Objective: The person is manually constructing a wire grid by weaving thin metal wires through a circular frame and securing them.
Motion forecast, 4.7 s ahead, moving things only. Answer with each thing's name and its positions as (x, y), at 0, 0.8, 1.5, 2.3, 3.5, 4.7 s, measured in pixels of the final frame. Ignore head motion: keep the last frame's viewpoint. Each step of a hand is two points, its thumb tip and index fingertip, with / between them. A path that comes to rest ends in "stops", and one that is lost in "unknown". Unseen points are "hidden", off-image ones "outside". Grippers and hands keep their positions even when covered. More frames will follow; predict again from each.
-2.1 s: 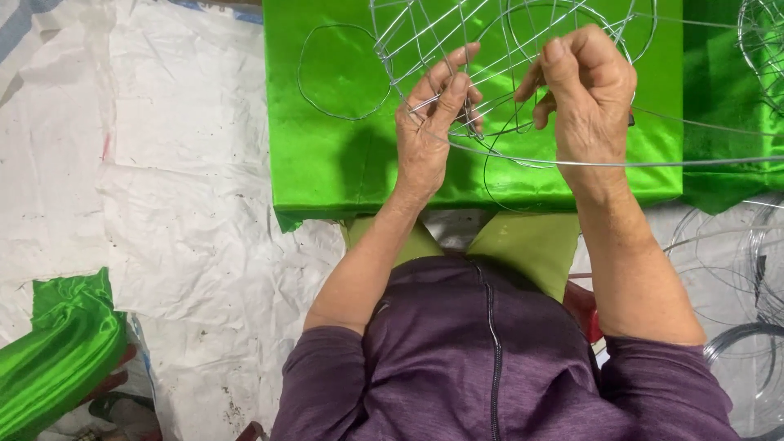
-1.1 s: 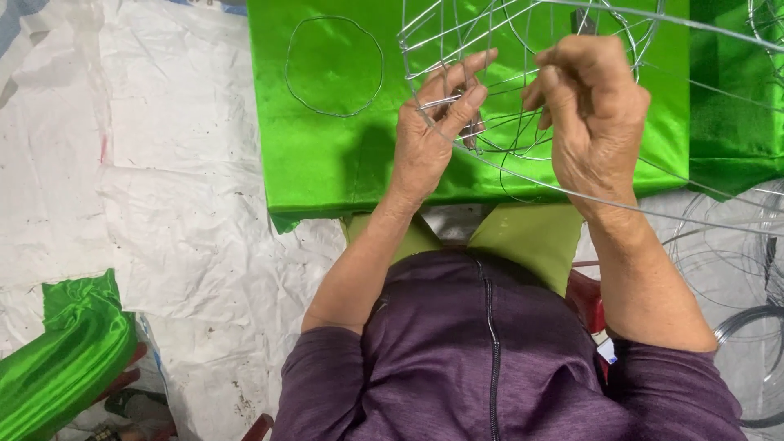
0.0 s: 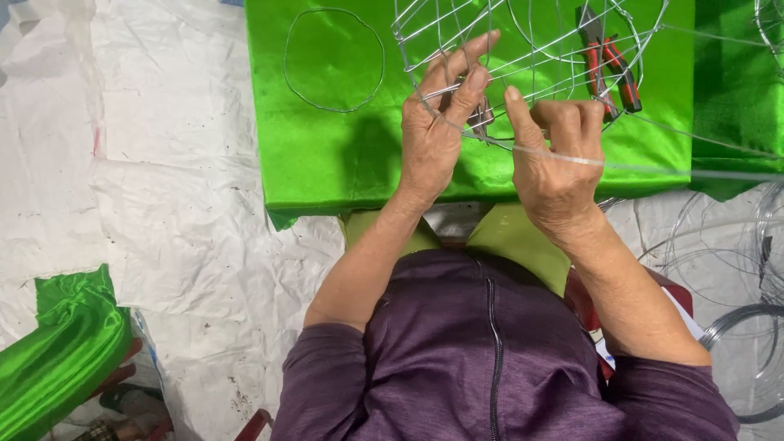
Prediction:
round wire grid basket with hanger: (527, 43) (551, 53) (517, 41) (523, 45) (501, 50) (521, 60)
thin dark weaving wire: (533, 98) (537, 102) (512, 121) (513, 118) hidden (498, 144)
left hand: (485, 82)/(485, 41) (504, 115)/(508, 81) (476, 93)/(471, 53) (486, 87)/(484, 46) (462, 98)/(473, 70) (449, 171)/(448, 117)
right hand: (529, 115)/(505, 89) (523, 124)/(505, 95) (514, 98)/(518, 76) (505, 38)/(502, 45) unknown

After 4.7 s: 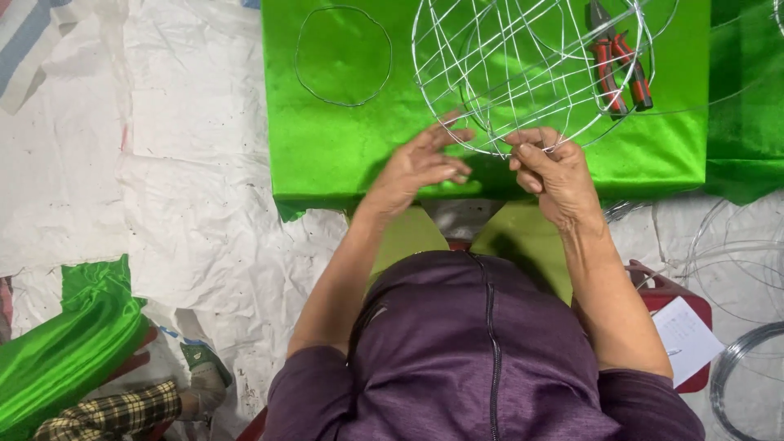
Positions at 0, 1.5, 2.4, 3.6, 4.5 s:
round wire grid basket with hanger: (527, 55) (471, 77) (460, 82) (447, 101) (448, 102)
thin dark weaving wire: (502, 141) (492, 159) (481, 148) (453, 156) (452, 152)
left hand: (451, 168)/(450, 114) (413, 20)/outside (392, 35)/(383, 8) (397, 65)/(393, 51) (401, 66)/(397, 52)
right hand: (519, 149)/(514, 138) (492, 162)/(486, 161) (485, 159)/(481, 125) (439, 123)/(446, 113) (441, 124)/(437, 112)

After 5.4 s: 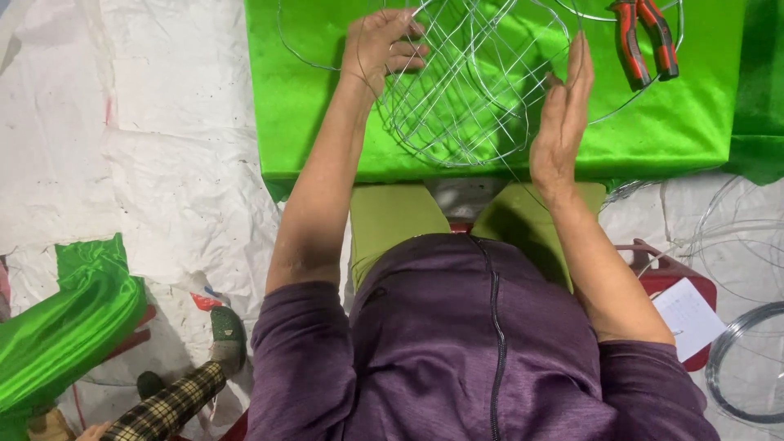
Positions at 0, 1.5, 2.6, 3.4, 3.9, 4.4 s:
round wire grid basket with hanger: (473, 74) (463, 79) (467, 66) hidden hidden (501, 61)
red and black pliers: (642, 28) (730, 49) stops
thin dark weaving wire: (500, 153) (486, 156) (494, 158) (513, 143) stops
large silver wire ring: (576, 37) (576, 37) (650, 9) (660, 4) stops
left hand: (407, 12)/(413, 17) (399, 23)/(405, 11) (401, 6)/outside unknown
right hand: (558, 87)/(578, 40) (704, 76)/(748, 55) outside/(772, 5) (514, 155)/(516, 141) (519, 146)/(519, 147) (518, 158)/(519, 149)

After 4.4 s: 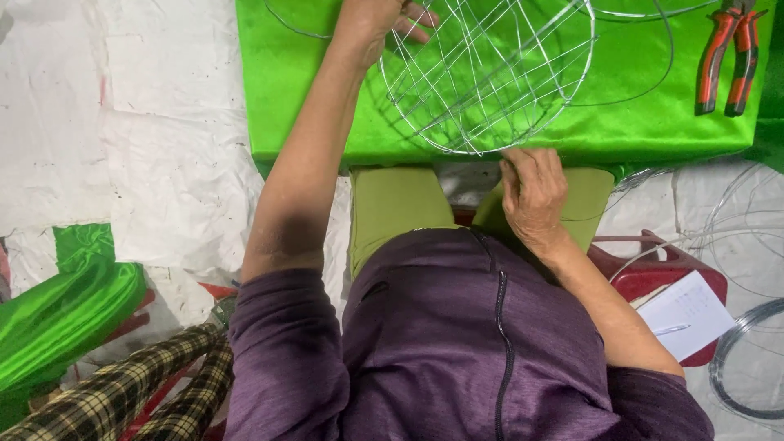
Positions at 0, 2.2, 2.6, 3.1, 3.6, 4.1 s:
round wire grid basket with hanger: (488, 59) hidden (491, 85) (464, 65) (466, 77) (461, 83)
thin dark weaving wire: (500, 147) (490, 143) (478, 143) (498, 144) (500, 157) (493, 162)
right hand: (506, 158)/(506, 150) (502, 31)/(505, 36) (492, 29)/(493, 37) (522, 125)/(525, 116) (509, 170)/(505, 163) (500, 175)/(498, 169)

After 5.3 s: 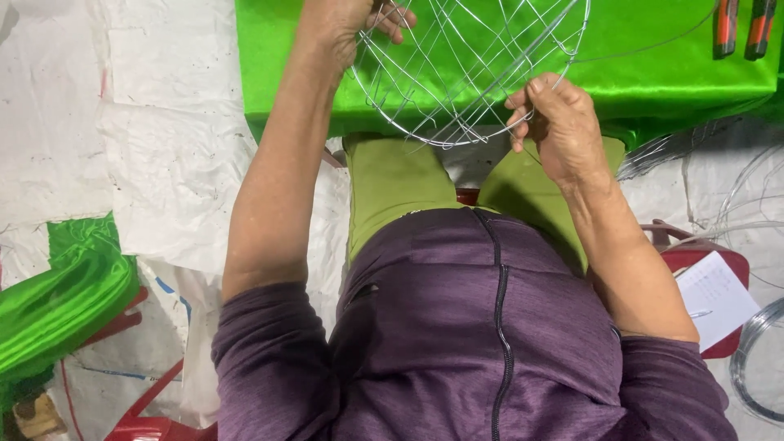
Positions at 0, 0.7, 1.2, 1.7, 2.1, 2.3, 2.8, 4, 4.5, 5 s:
thin dark weaving wire: (508, 129) (498, 122) (501, 131) (507, 129) (505, 135) (506, 134) (499, 136) (498, 145) (497, 149) (505, 147)
left hand: outside outside outside outside outside outside (406, 1)/(403, 3) (406, 2)/(411, 4) (406, 3)/(410, 7) (411, 7)/(411, 9)
right hand: (535, 84)/(531, 98) (510, 141)/(500, 130) (515, 151)/(506, 144) (523, 155)/(515, 146) (522, 162)/(514, 153) (524, 162)/(516, 153) (522, 168)/(513, 149) (521, 179)/(509, 161) (522, 180)/(511, 163) (530, 183)/(519, 163)

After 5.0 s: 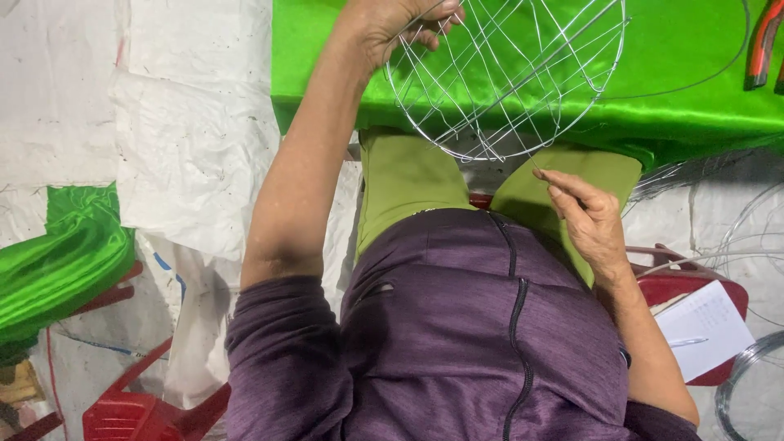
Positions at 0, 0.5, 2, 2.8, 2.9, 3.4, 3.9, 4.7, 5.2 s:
round wire grid basket with hanger: (502, 51) (500, 57) (520, 64) (522, 70) (522, 70) (518, 65) (514, 66) (511, 63) (499, 53)
thin dark weaving wire: (529, 156) (527, 159) (507, 107) (485, 113) (485, 113) (481, 101) (504, 103) (492, 100) (506, 120)
left hand: (456, 2)/(455, 5) outside (455, 11)/outside (450, 2)/outside outside (450, 7)/(453, 0) (446, 8)/outside (442, 6)/outside (430, 11)/outside
right hand: (550, 195)/(542, 173) (547, 197)/(539, 177) (518, 58)/(509, 46) (492, 30)/(498, 36) (491, 31)/(497, 33) (493, 33)/outside (491, 22)/(481, 6) (486, 25)/(484, 31) (520, 42)/(515, 14)

